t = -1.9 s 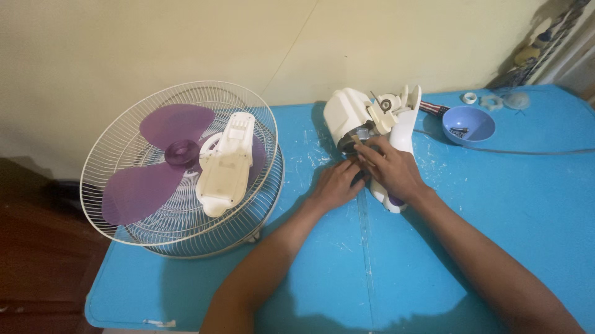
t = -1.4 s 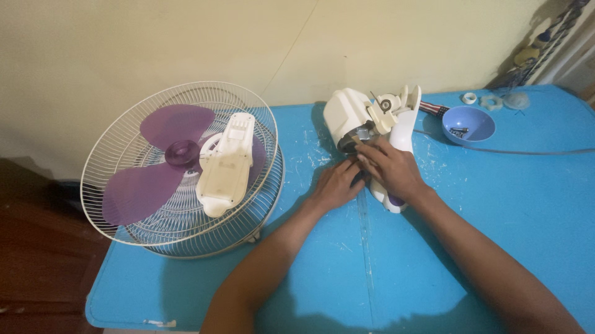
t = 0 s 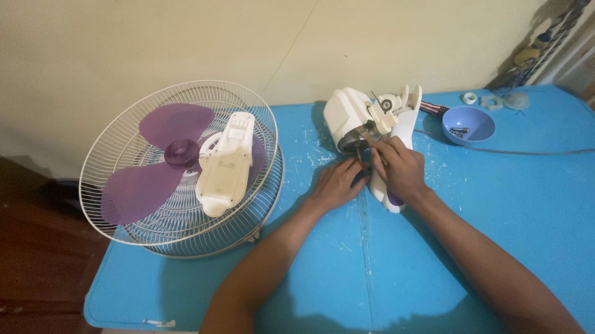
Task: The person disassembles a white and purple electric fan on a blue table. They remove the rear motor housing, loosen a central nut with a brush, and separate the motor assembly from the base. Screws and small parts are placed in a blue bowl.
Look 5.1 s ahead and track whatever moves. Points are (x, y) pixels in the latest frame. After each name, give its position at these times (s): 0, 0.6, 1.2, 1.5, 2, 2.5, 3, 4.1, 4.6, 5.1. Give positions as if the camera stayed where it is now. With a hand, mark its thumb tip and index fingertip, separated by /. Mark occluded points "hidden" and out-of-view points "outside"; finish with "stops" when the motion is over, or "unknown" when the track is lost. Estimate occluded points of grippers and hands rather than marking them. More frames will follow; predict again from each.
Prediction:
small wooden brush: (368, 139) (368, 137) (372, 135) (365, 138) (357, 141) (350, 149) (349, 146) (358, 145) (361, 141) (375, 138)
right hand: (372, 151)/(373, 143) (367, 154)/(365, 144) (369, 150)/(367, 140) (360, 161)/(359, 144) (359, 162)/(361, 148) (357, 167)/(354, 155) (356, 162)/(352, 145) (361, 162)/(358, 146) (365, 156)/(363, 142) (387, 150)/(391, 144)

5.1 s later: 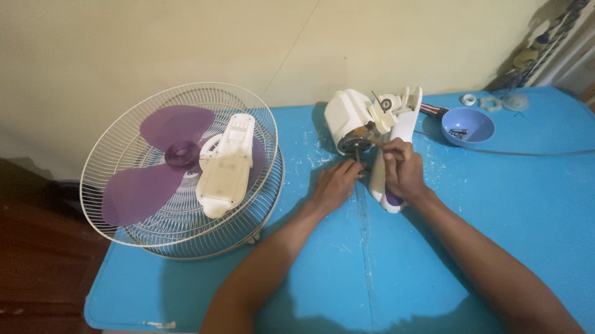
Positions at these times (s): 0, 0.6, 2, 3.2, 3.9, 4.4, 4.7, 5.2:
small wooden brush: (374, 140) (371, 150) (379, 146) (381, 152) (363, 161) (355, 137) (340, 147) (336, 149)
left hand: (358, 177)/(363, 167) (339, 161)/(344, 152) (348, 156)/(337, 133) (350, 161)/(348, 133) (349, 165)/(355, 155) (351, 160)/(352, 149) (340, 152)/(340, 141) (326, 150)/(332, 148)
right hand: (386, 152)/(389, 146) (389, 151)/(392, 151) (388, 142)/(391, 143) (376, 151)/(382, 151) (364, 167)/(366, 151) (369, 160)/(367, 157) (366, 159)/(367, 162) (362, 160)/(365, 162)

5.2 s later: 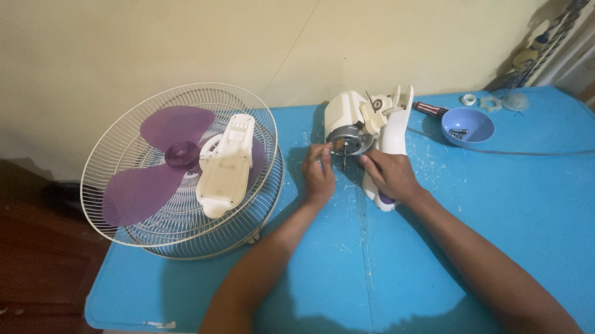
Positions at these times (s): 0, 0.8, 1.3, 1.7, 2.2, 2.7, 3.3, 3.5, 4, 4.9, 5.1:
small wooden brush: (335, 148) (348, 147) (345, 148) (347, 149) stops
left hand: (325, 149)/(331, 148) (344, 160)/(348, 154) (349, 160)/(350, 155) (348, 158)/(347, 152) (349, 159)/(348, 153) (354, 162)/(352, 156) stops

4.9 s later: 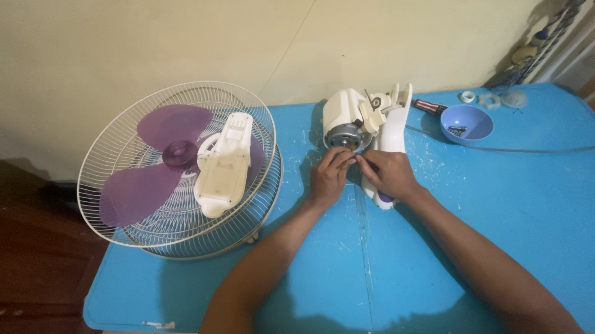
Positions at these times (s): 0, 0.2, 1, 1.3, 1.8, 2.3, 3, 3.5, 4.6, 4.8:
small wooden brush: (349, 149) (349, 150) (347, 149) (347, 153) (347, 154) (347, 154) (346, 156) (346, 156) (338, 165) (339, 168)
left hand: (351, 160)/(352, 153) (352, 160)/(352, 153) (350, 159)/(349, 153) (353, 159)/(351, 155) (355, 160)/(353, 155) (351, 158)/(350, 154) (354, 159)/(353, 159) (353, 159)/(352, 159) (347, 159)/(344, 160) (326, 152)/(331, 154)

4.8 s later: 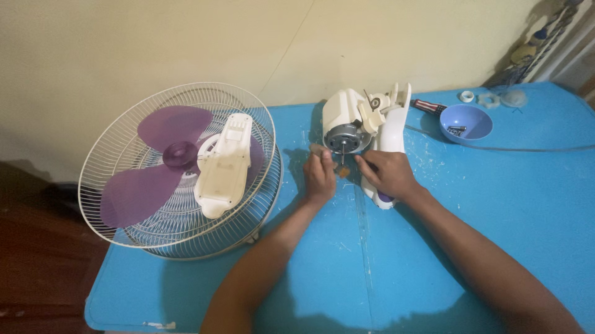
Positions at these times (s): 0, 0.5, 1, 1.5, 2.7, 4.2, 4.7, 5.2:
small wooden brush: (338, 168) (322, 160) (307, 153) (294, 147) (298, 136) stops
left hand: (325, 152)/(330, 154) (315, 141)/(316, 139) (319, 150)/(320, 140) (306, 166)/(311, 151) (343, 165)/(314, 127) (350, 170)/(313, 129) (347, 166)/(315, 128) (337, 154)/(314, 126)
right hand: (356, 160)/(368, 166) (356, 161)/(368, 167) (356, 160)/(368, 168) (364, 157)/(371, 164) (374, 156)/(392, 110) (393, 154)/(404, 110) (405, 159)/(415, 113) (409, 160)/(415, 115)

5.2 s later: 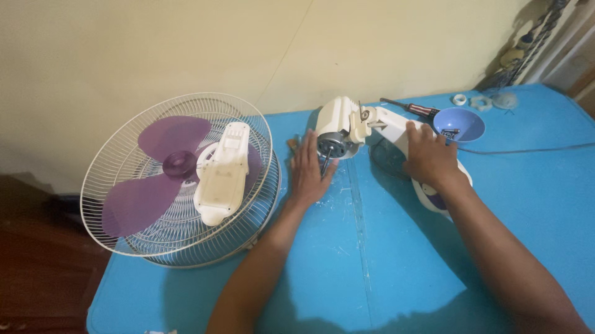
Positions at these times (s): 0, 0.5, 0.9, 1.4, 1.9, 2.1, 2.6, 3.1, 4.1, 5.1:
white fan motor with hinged base: (361, 130) (363, 124) (366, 121) (363, 123) (367, 120) (365, 120) (367, 121) (362, 130) stops
metal torsion spring: (363, 115) (363, 115) (363, 115) (367, 106) (372, 104) (368, 104) (361, 111) (340, 172) (341, 197) (343, 193)
left hand: (335, 160)/(312, 133) (348, 113)/(348, 94) (362, 108)/(357, 93) (361, 102)/(355, 98) (366, 98)/(359, 96) (362, 101)/(353, 99) (355, 110)/(348, 106) (337, 165)/(333, 164) (344, 211)/(340, 201) (345, 210)/(341, 203)
right hand: (406, 165)/(411, 121) (397, 155)/(407, 113) (376, 146)/(380, 109) (372, 141)/(381, 96) (365, 136)/(368, 95) (362, 136)/(368, 95) (363, 134)/(369, 95) (360, 171)/(358, 154) (354, 198)/(352, 191) (356, 200)/(355, 184)

